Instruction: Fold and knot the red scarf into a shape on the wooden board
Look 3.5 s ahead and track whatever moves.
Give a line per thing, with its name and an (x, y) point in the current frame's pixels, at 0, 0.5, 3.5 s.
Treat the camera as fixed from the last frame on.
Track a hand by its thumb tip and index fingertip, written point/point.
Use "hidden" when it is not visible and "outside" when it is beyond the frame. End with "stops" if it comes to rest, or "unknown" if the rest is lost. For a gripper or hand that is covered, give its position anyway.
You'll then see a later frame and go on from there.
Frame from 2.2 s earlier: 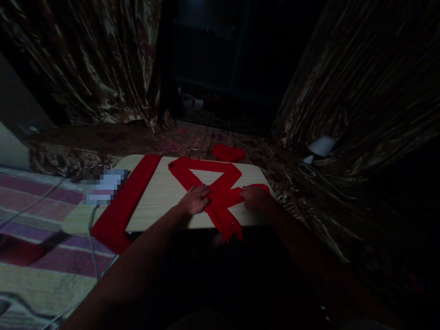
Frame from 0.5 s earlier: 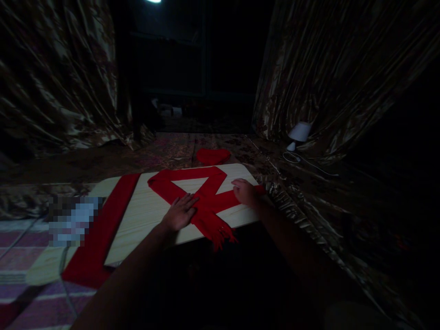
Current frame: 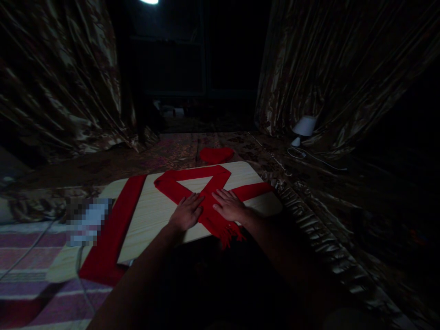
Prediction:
right hand: (213, 206)/(212, 193) (223, 200)/(224, 188) (199, 196)/(198, 198)

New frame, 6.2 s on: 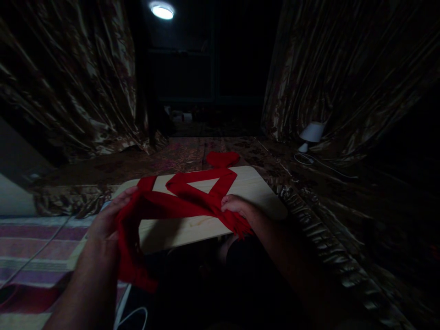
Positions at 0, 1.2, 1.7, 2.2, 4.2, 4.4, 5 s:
red fringed scarf: (199, 203) (207, 197) (204, 203) (204, 204) (205, 200) stops
right hand: (223, 211)/(223, 209) (221, 216)/(221, 212) (212, 211)/(213, 213) (205, 191)/(208, 182) (218, 197)/(218, 199) (213, 200)/(211, 203) (212, 213)/(213, 210)

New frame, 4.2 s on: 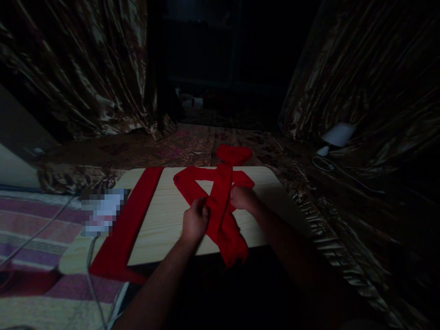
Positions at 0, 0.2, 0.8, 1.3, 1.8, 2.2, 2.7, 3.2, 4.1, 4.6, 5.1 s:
left hand: (206, 207)/(206, 198) (207, 207)/(207, 199) (214, 217)/(209, 198) (201, 216)/(188, 213) (206, 223)/(193, 221) (212, 215)/(215, 211) (215, 202)/(214, 190) (212, 195)/(208, 184) (200, 190)/(209, 183) (198, 189)/(206, 183) (204, 187)/(212, 183)
right hand: (231, 202)/(230, 203) (226, 205)/(223, 209) (225, 221)/(226, 217) (222, 197)/(221, 185) (223, 196)/(220, 186) (215, 199)/(214, 199) (211, 188)/(209, 185) (210, 193)/(210, 189) (213, 184)/(215, 188) (214, 200)/(211, 195) (217, 199)/(211, 192)

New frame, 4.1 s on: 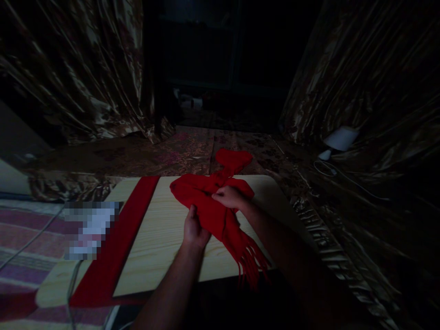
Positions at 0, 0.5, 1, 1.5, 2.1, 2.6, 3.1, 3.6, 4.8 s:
red fringed scarf: (216, 214) (215, 218) (217, 218) (220, 210) (221, 206) (220, 209) (222, 215) (226, 216) (226, 215)
left hand: (197, 204)/(206, 196) (194, 204)/(203, 196) (201, 202)/(209, 197) (213, 213)/(216, 207) (222, 209)/(220, 200) (226, 233)/(228, 224) (239, 274)/(239, 286) (218, 234)/(221, 225) (238, 233)/(231, 210)
right hand: (211, 197)/(213, 200) (211, 217)/(209, 209) (215, 215)/(209, 206) (219, 204)/(213, 195) (218, 194)/(213, 186) (218, 197)/(212, 193) unknown

